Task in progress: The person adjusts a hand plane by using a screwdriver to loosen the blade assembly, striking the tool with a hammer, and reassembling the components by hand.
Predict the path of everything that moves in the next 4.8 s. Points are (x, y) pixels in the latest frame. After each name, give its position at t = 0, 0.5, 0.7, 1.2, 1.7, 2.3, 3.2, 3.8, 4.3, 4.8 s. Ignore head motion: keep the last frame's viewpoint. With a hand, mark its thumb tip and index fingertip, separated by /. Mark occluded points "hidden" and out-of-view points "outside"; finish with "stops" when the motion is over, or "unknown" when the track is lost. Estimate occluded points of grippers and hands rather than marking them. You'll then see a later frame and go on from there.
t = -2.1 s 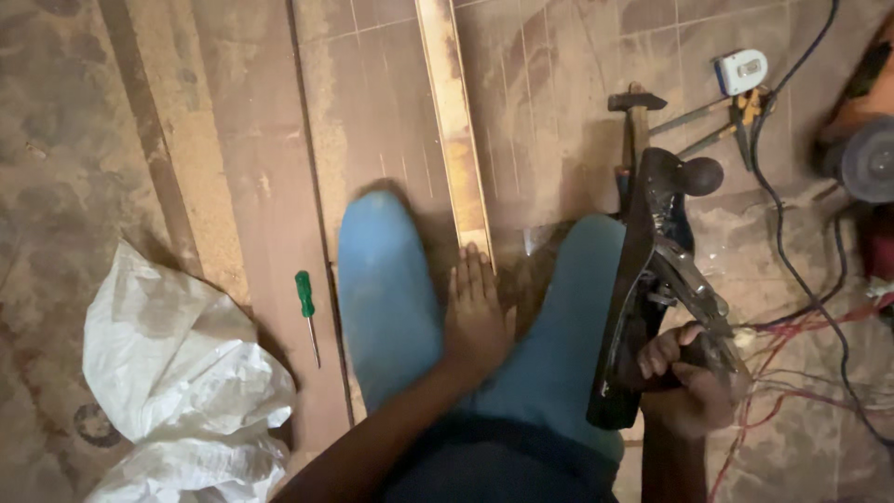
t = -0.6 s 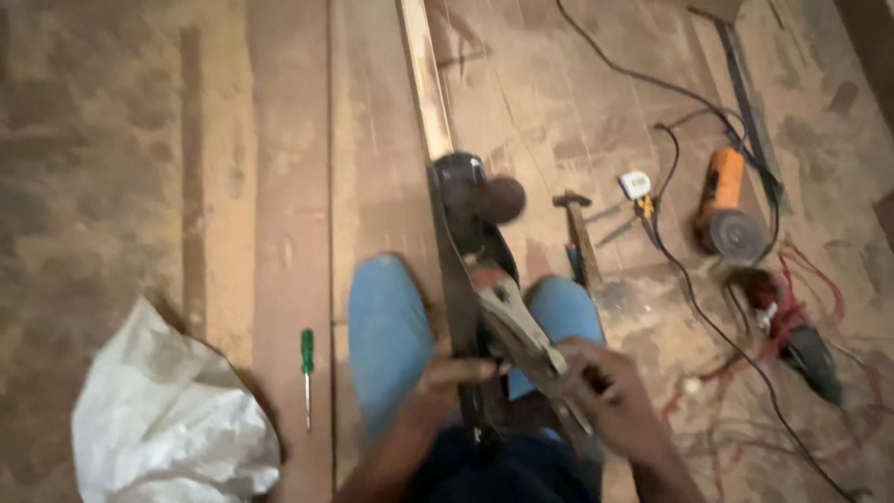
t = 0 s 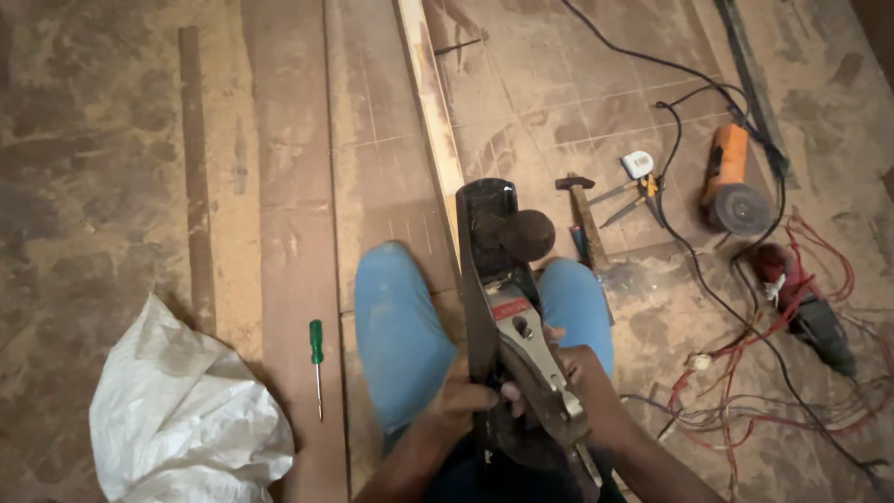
black metal hand plane: (511, 319) (519, 326) (506, 319) (515, 321) (521, 326) (517, 325) (550, 364) (502, 412) (453, 397) (389, 398)
left hand: (502, 401)/(546, 335) (485, 408)/(552, 333) (481, 396)/(526, 333) (491, 398)/(541, 331) (493, 399)/(538, 323) (499, 398)/(539, 322) (497, 421)/(510, 348) (462, 434)/(470, 414) (419, 404)/(411, 382) (342, 448)/(339, 425)
right hand: (520, 392)/(511, 379) (527, 416)/(520, 406) (521, 407)/(532, 383) (514, 405)/(529, 385) (528, 402)/(532, 387) (527, 406)/(529, 378) (600, 392)/(493, 327) (520, 364)/(490, 327) (462, 367)/(441, 353) (382, 395)/(381, 390)

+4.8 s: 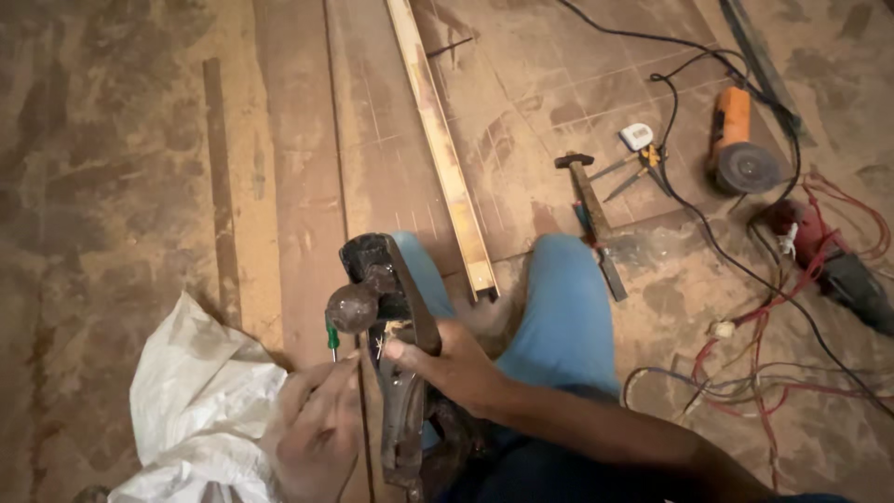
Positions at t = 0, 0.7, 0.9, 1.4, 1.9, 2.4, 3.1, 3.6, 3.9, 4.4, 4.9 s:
black metal hand plane: (398, 356) (395, 357) (393, 357) (399, 359) (446, 330) (565, 351) (440, 354) (456, 349) (464, 348) (441, 357) (447, 352)
left hand: (353, 382)/(349, 360) (385, 357)/(381, 330) (367, 350)/(357, 343) (385, 360)/(385, 319) (397, 386)/(430, 364) (485, 416)/(480, 377) (446, 423)/(437, 368) (457, 419)/(461, 391) (464, 426)/(468, 403) (448, 430)/(445, 394) (440, 418)/(449, 354)
right hand: (391, 350)/(392, 352) (388, 354)/(392, 350) (387, 354)/(391, 353) (390, 345)/(384, 347) (438, 322)/(423, 308) (551, 276)/(550, 264) (451, 363)/(466, 339) (450, 362)/(445, 343) (449, 359)/(446, 347) (561, 303)/(578, 281) (475, 336)/(471, 330)

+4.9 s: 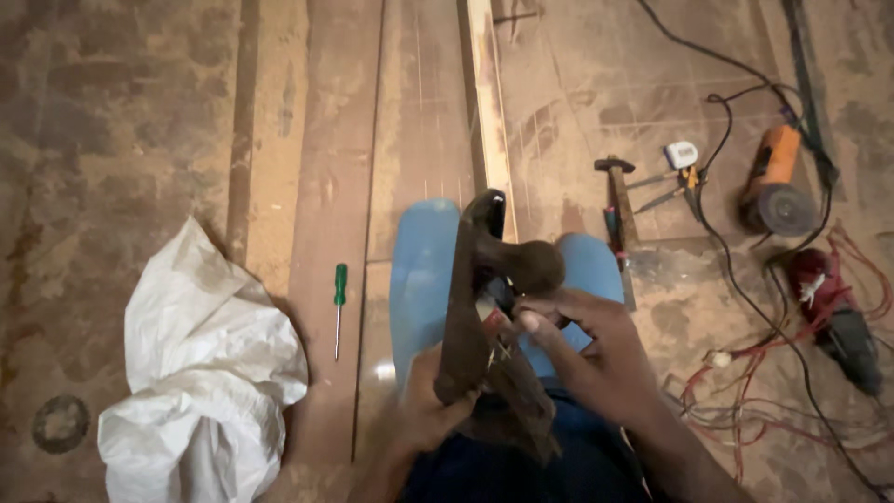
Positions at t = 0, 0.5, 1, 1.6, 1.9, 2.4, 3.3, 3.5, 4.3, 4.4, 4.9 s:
black metal hand plane: (489, 328) (478, 320) (469, 314) (474, 334) (471, 338) (485, 359) (532, 292) (538, 292) (566, 251) (570, 260) (596, 280)
green-handled screwdriver: (339, 305) (339, 305) (339, 305) (339, 305) (339, 305) (339, 305) (339, 305) (339, 305) (364, 279) (367, 286) (355, 293)
left hand: (474, 394)/(490, 331) (472, 390)/(479, 376) (469, 383)/(472, 360) (472, 392)/(465, 376) (471, 400)/(468, 389) (483, 409)/(482, 395) (493, 354)/(500, 303) (500, 341)/(497, 316) (376, 284)/(353, 276) (380, 287)/(361, 281) (363, 294)/(351, 288)
right hand: (535, 320)/(527, 312) (518, 396)/(543, 374) (538, 400)/(557, 417) (536, 414)/(547, 420) (532, 404)/(547, 425) (541, 410)/(572, 455) (545, 271)/(491, 257) (561, 275)/(487, 241) (565, 268)/(519, 248) (558, 265)/(516, 250) (569, 291)/(536, 289)

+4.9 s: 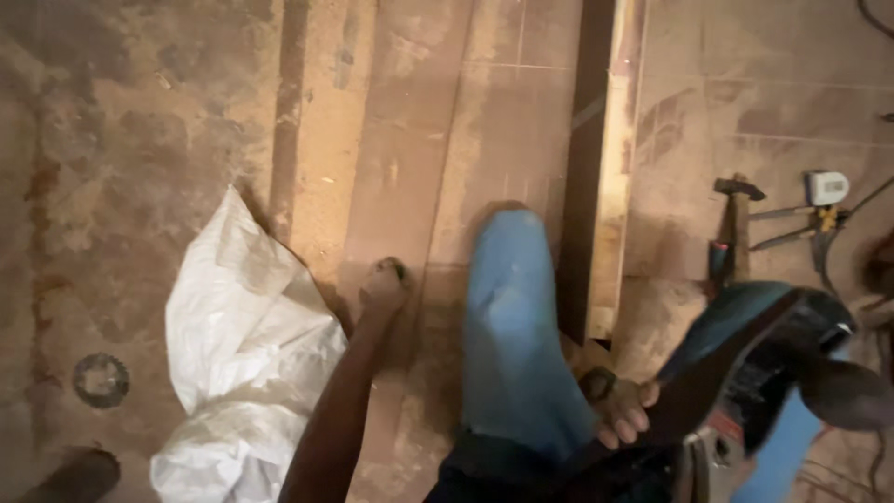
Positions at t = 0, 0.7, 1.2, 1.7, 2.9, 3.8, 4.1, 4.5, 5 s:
black metal hand plane: (726, 419) (713, 436) (723, 449) (705, 439) (641, 434) (698, 457) (711, 453) (705, 436) (696, 425)
green-handled screwdriver: (397, 270) outside outside outside outside outside (417, 341) (350, 297) (381, 333)
left hand: (406, 278)/(393, 265) outside outside outside unknown
right hand: (676, 398)/(645, 404) (782, 429)/(669, 411) (805, 454)/(668, 418) (787, 439)/(659, 416) (692, 401)/(625, 388) (771, 446)/(665, 424) (792, 451)/(664, 415) (777, 431)/(669, 400) (765, 409)/(666, 390)

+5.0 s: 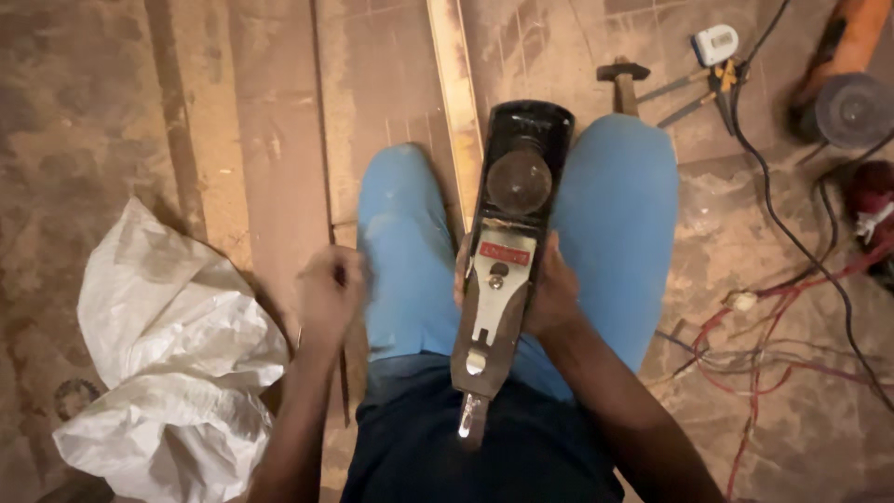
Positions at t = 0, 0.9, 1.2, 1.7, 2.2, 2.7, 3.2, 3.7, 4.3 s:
black metal hand plane: (504, 263) (510, 273) (502, 275) (499, 270) (507, 275) (509, 272) (505, 279) (496, 282) (495, 277)
green-handled screwdriver: (307, 277) (310, 314) stops
left hand: (352, 264)/(354, 265) (481, 339)/(498, 343) (481, 335)/(486, 349) (483, 343)/(480, 339) (479, 339)/(490, 345) (483, 346)/(498, 341) (492, 354)/(501, 350) (485, 358)/(484, 370) (493, 354)/(492, 360)
right hand: (561, 233)/(473, 237) (569, 242)/(476, 247) (559, 243)/(477, 247) (550, 232)/(472, 241) (564, 241)/(471, 251) (566, 239)/(472, 247) (560, 254)/(466, 228) (545, 282)/(480, 229) (541, 272)/(478, 231)

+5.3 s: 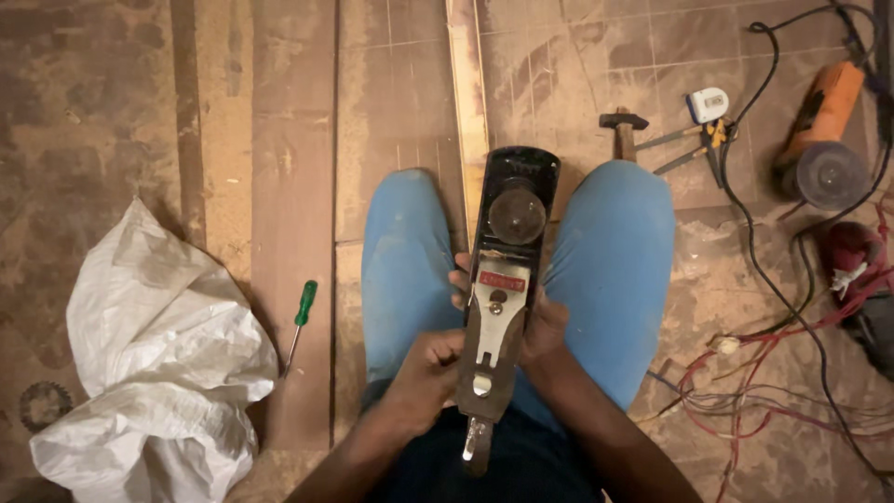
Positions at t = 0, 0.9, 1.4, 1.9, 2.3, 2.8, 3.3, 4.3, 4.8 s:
left hand: (488, 358)/(496, 362) (495, 366)/(497, 357) (494, 372)/(499, 359) (491, 370)/(499, 359) (494, 371)/(501, 356) (499, 373)/(485, 356) (474, 382)/(490, 349) (486, 376)/(493, 349) (481, 368)/(492, 361)

